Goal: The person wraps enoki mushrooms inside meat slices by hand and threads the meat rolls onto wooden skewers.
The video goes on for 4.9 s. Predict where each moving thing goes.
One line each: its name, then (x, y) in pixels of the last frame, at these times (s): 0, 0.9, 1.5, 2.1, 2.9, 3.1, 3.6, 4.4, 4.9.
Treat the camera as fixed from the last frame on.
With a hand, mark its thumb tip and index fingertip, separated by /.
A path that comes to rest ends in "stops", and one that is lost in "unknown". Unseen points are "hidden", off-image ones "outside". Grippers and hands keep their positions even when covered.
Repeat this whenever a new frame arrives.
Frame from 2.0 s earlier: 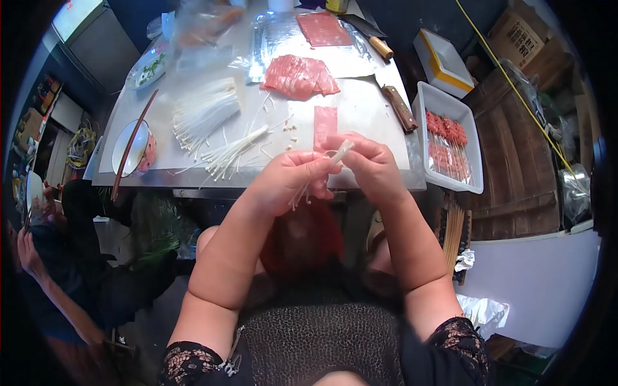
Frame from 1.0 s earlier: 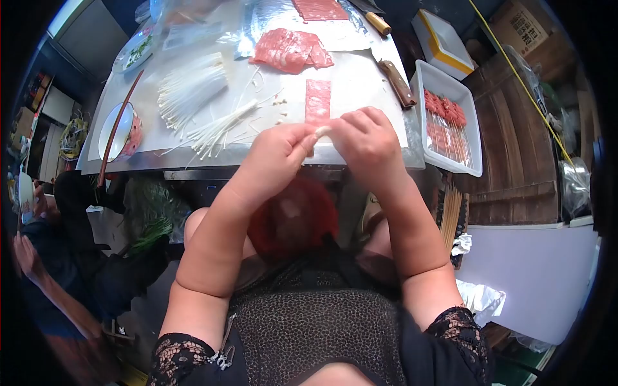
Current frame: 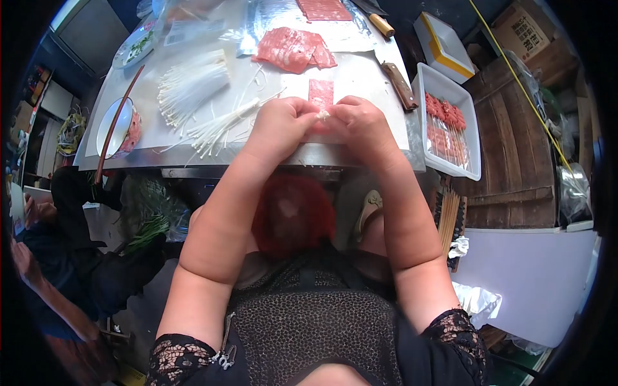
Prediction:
thin pink meat slice: (321, 97) (330, 100) (329, 101) (329, 116) (328, 126) (326, 129) (325, 126) (328, 123) (321, 123)
left hand: (317, 118)/(315, 115) (314, 116)/(311, 110) (317, 124)/(317, 115) (319, 139)/(310, 138) (318, 139)/(313, 138) (316, 143)/(308, 145) (318, 149)/(316, 139) (319, 139)/(315, 129) (319, 148)/(322, 140)
right hand: (328, 118)/(333, 119) (322, 125)/(331, 122) (326, 130)/(332, 125) (329, 147)/(331, 141) (328, 143)/(326, 126) (332, 150)/(329, 141) (334, 130)/(331, 125) (339, 135)/(340, 131) (330, 124)/(326, 122)

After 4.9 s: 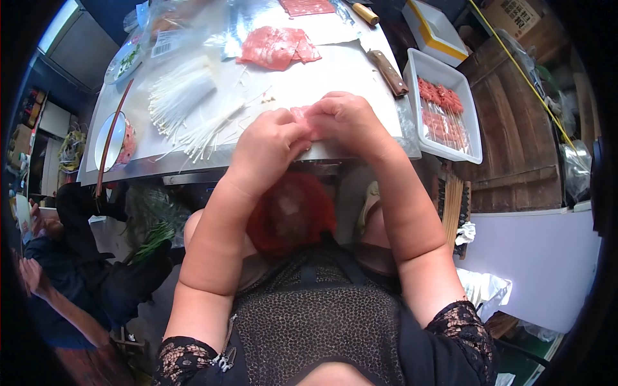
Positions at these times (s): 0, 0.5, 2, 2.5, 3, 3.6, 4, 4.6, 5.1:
thin pink meat slice: (302, 118) (305, 118) (299, 111) (300, 99) (303, 106) (307, 115) (307, 120) stops
left hand: (306, 143)/(309, 135) (304, 145)/(306, 133) (299, 112)/(298, 96) (291, 110)/(292, 84) (305, 119)/(306, 108) (305, 125)/(302, 114) (309, 132)/(300, 119) (309, 134)/(297, 123) (307, 131)/(299, 124)
right hand: (316, 118)/(312, 115) (321, 117)/(305, 102) (312, 113)/(311, 107) (309, 106)/(301, 94) (319, 100)/(308, 104) (448, 221)/(450, 221) (442, 229)/(443, 232) (438, 232)/(440, 234) (458, 231)/(459, 232)

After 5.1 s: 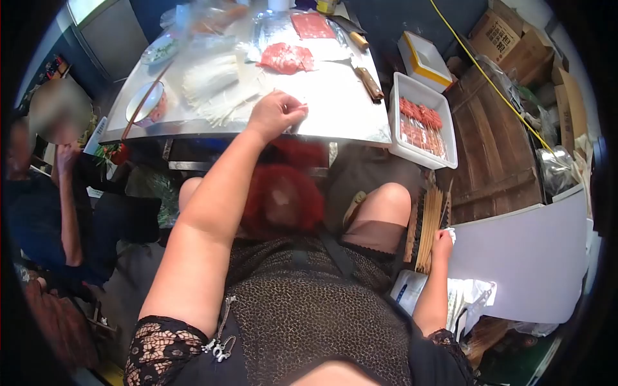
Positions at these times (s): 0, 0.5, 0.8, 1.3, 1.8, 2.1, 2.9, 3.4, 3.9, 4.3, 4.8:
thin pink meat slice: (301, 108) (300, 108) (301, 107) (300, 107) (301, 109) (311, 112) hidden hidden (355, 96) stops
small bunch of enoki mushrooms: (230, 106) (230, 106) (230, 106) (230, 106) (230, 106) (230, 106) (226, 86) (224, 74) (233, 76) (238, 80) (274, 82)
wooden skewer: hidden (327, 154) (324, 153) (324, 152) (321, 144) hidden hidden hidden (368, 114) stops
left hand: (303, 114)/(297, 110) (303, 112)/(298, 110) (303, 112)/(298, 109) (301, 111)/(297, 107) (303, 113)/(299, 110) (312, 115)/(309, 109) (240, 73)/(238, 75) (216, 62)/(225, 64) (226, 61)/(233, 63) (231, 62)/(239, 63) (281, 72)/(285, 77)
right hand: (437, 231)/(439, 233) (341, 185)/(338, 167) (340, 189)/(338, 172) (340, 188)/(337, 170) (334, 168)/(330, 152) (330, 138)/(325, 128) (295, 67)/(296, 59) (292, 67)/(295, 66) (287, 68)/(287, 67) (303, 43)/(301, 44) (301, 79)/(299, 78)

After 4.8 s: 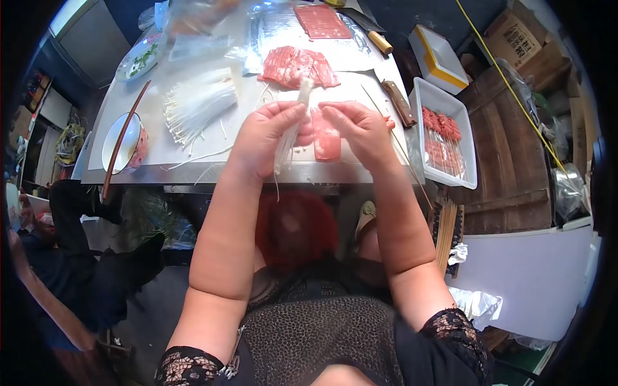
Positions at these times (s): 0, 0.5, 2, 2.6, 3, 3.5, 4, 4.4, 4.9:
small bunch of enoki mushrooms: (293, 125) (307, 132) (333, 155) (341, 143) (354, 143) (355, 135) hidden hidden hidden
left hand: (299, 104)/(303, 107) (313, 122)/(312, 128) (338, 137)/(343, 154) (330, 149)/(333, 148) (339, 137)/(343, 149) (337, 124)/(338, 139) (331, 151)/(334, 143) (325, 144)/(325, 140) (321, 149)/(322, 141)
right hand: (326, 112)/(321, 106) (320, 121)/(315, 122) (346, 141)/(342, 133) (350, 152)/(344, 140) (344, 148)/(339, 148) (343, 139)/(341, 136) (337, 146)/(341, 145) (332, 148)/(336, 145) (331, 156)/(336, 151)

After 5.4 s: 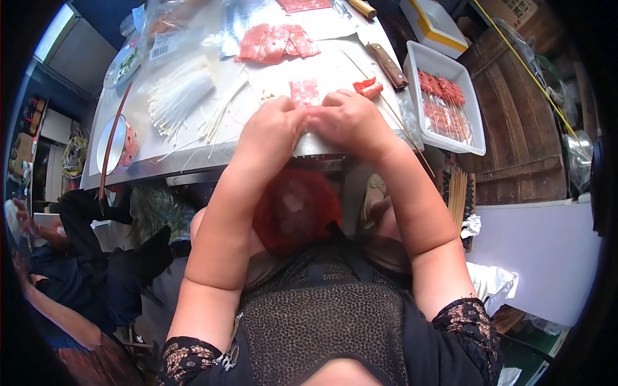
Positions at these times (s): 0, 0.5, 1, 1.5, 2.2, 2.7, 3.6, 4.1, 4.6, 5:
thin pink meat slice: (304, 96) (306, 102) (307, 103) (314, 110) (313, 109) (310, 105) (316, 103) (301, 95) (284, 75) (168, 72)
left hand: (304, 124)/(304, 113) (306, 127)/(300, 126) (306, 132)/(302, 124) (307, 129)/(301, 122) (311, 129)/(307, 117) (306, 101)/(304, 95) (306, 105)/(304, 98) (299, 104)/(299, 93) (298, 83)/(303, 77) (170, 69)/(174, 68)
right hand: (318, 122)/(318, 119) (318, 128)/(319, 121) (317, 127)/(319, 121) (316, 125)/(316, 108) (320, 120)/(322, 117) (321, 110)/(317, 104) (325, 144)/(317, 143) (314, 100)/(308, 94) (300, 87)/(294, 70) (330, 96)/(324, 78)

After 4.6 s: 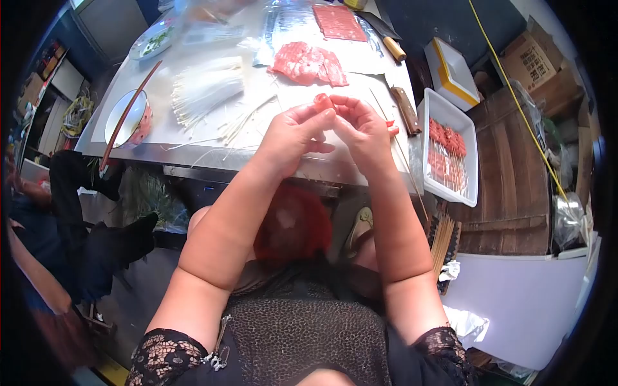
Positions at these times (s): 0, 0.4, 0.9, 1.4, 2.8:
thin pink meat slice: (393, 131) hidden hidden hidden (371, 152)
thin pink meat slice: (323, 102) (210, 64) (223, 65) (232, 64) (326, 117)
wooden skewer: (404, 157) (404, 157) (404, 157) (404, 157) (384, 158)
red chili pepper piece: (389, 124) hidden hidden hidden (364, 144)
left hand: (332, 113)/(334, 107) (212, 62)/(215, 62) (220, 63)/(232, 66) (231, 63)/(242, 67) (325, 120)/(319, 113)
right hand: (330, 116)/(328, 98) (354, 130)/(352, 112) (372, 134)/(368, 119) (370, 138)/(366, 124) (398, 170)/(394, 160)

